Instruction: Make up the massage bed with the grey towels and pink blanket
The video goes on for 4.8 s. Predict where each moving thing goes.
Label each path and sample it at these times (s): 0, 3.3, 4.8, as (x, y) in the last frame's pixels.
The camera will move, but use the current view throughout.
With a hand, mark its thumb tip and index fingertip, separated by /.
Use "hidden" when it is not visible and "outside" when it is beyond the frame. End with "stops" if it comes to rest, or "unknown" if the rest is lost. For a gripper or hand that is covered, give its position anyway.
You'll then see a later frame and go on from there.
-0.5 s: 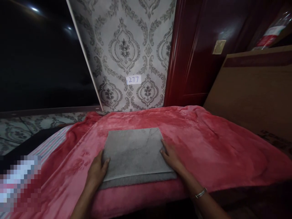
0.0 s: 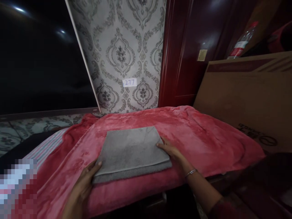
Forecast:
folded grey towel: (132, 153) (165, 105) (150, 146)
right hand: (157, 145)/(154, 136) (196, 121)/(184, 117) (168, 128)/(165, 119)

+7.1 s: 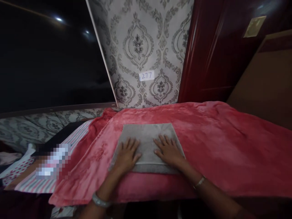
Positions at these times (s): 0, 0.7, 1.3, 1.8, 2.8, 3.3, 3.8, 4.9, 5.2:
folded grey towel: (147, 147) (147, 147) (142, 144) (153, 146) (183, 148) hidden hidden hidden hidden
left hand: (137, 151)/(136, 141) (116, 167)/(130, 156) (141, 165)/(150, 147) (149, 154)/(161, 144) (178, 111)/(163, 104) unknown
right hand: (156, 149)/(155, 139) (182, 169)/(169, 156) (180, 148)/(170, 142) (184, 153)/(191, 134) outside/(250, 137) unknown

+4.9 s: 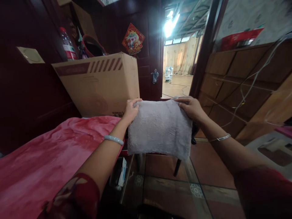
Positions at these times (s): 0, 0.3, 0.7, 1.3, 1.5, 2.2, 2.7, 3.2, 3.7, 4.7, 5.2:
left hand: (137, 107)/(141, 102) (138, 106)/(141, 106) (155, 126)/(150, 108) (153, 122)/(150, 108) (150, 125)/(148, 108) (139, 135)/(136, 114) outside unknown
right hand: (178, 104)/(173, 103) (176, 105)/(173, 108) (161, 124)/(158, 107) (162, 119)/(161, 107) (163, 119)/(160, 105) (167, 132)/(161, 110) (112, 200)/(97, 189) outside outside unknown

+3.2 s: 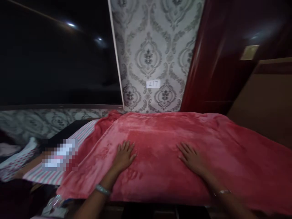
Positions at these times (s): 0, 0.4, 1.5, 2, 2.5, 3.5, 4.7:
pink fleece blanket: (162, 155) (162, 155) (147, 150) (151, 149) (156, 151) (160, 141) (143, 131)
left hand: (135, 154)/(133, 144) (131, 158)/(128, 148) (75, 176)/(78, 175) (85, 171)/(83, 172) (64, 174)/(58, 172) (121, 121)/(118, 121) (105, 124)/(104, 125)
right hand: (179, 154)/(177, 145) (181, 160)/(178, 149) unknown

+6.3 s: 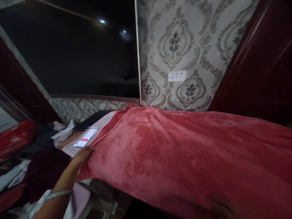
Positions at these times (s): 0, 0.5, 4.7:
pink fleece blanket: (180, 158) (180, 157) (195, 137)
left hand: (98, 147)/(97, 150) (106, 139)/(102, 143) (177, 135)/(177, 128)

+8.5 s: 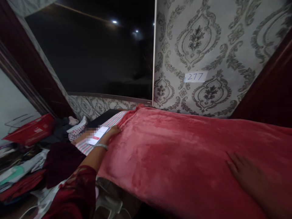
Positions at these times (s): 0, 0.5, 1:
pink fleece blanket: (192, 158) (187, 161) (190, 165)
left hand: (123, 128)/(120, 129) (116, 138)/(111, 141) (119, 136)/(119, 133)

